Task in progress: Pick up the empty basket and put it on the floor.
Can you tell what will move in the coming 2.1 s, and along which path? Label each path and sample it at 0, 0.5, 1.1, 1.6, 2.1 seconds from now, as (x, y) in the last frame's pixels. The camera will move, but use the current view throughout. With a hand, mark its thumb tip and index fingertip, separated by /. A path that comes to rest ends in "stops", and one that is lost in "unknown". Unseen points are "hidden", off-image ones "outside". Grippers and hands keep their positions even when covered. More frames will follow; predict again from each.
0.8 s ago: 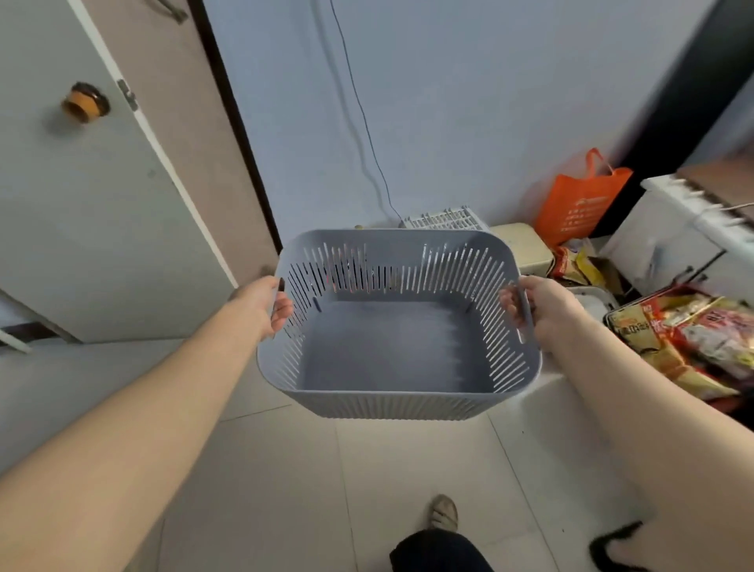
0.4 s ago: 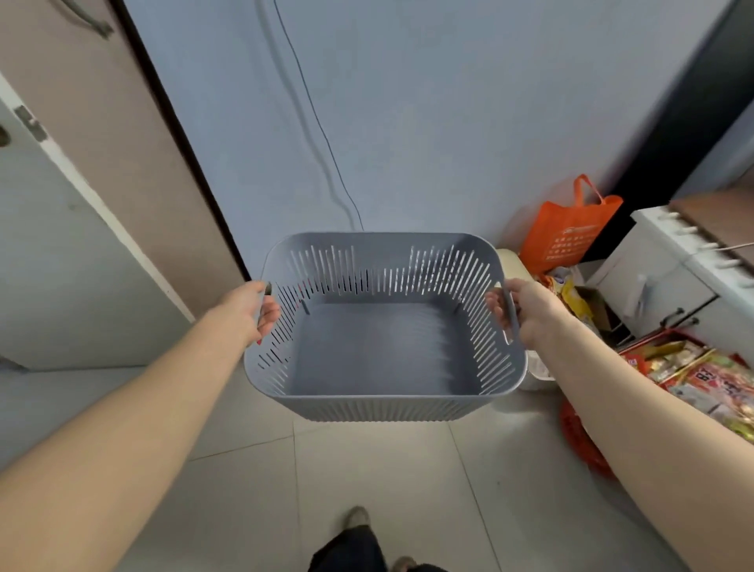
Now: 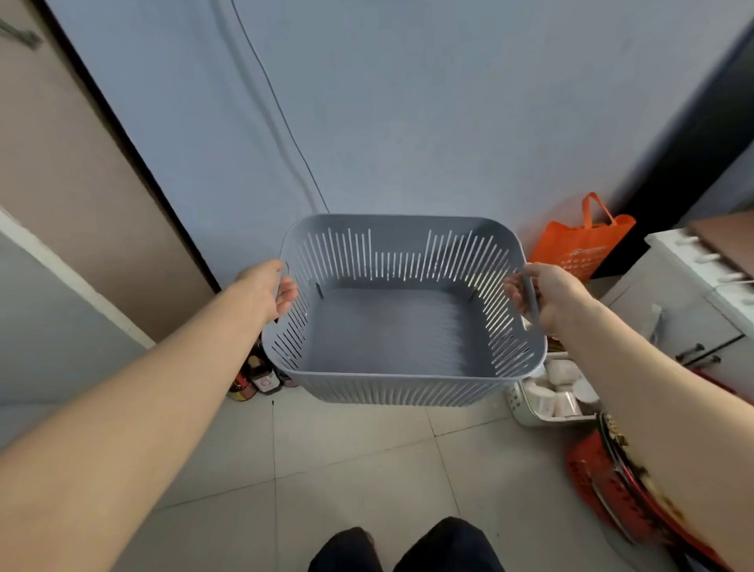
gray slotted plastic basket: (403, 311) (439, 238) (424, 227) (420, 247) (421, 253)
left hand: (282, 266)/(290, 279) (342, 217)/(353, 225) (349, 218)/(359, 224) (354, 242)/(361, 246) (359, 247)/(360, 256)
right hand: (521, 266)/(508, 277) (518, 191)/(510, 199) (483, 197)/(476, 204) (472, 221)/(467, 226) (480, 225)/(476, 232)

